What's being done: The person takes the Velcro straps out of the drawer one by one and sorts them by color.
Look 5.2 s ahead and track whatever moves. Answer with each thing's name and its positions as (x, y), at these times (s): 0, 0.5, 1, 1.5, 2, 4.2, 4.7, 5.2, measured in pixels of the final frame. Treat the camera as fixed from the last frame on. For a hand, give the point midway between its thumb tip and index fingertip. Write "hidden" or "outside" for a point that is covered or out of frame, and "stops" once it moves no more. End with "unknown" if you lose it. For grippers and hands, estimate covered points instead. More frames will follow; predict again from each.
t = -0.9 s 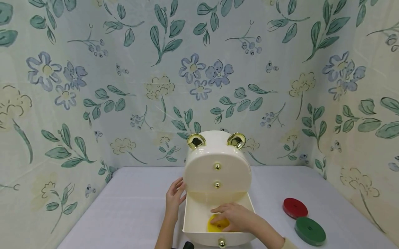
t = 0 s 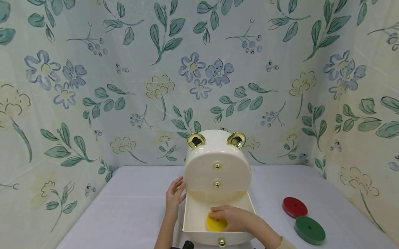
yellow Velcro strap roll: (217, 222) (221, 219) (230, 212) (248, 211) (265, 216) hidden hidden outside
right hand: (216, 227) (221, 224) (227, 217) (244, 216) (261, 221) unknown

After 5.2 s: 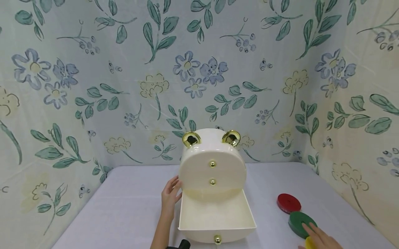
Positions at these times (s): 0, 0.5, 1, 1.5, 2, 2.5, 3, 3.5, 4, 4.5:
cream plastic drawer with gold knob: (216, 218) (216, 218) (216, 218) (216, 218) (216, 217) (218, 215) (215, 209) (215, 206) (214, 202) (213, 198)

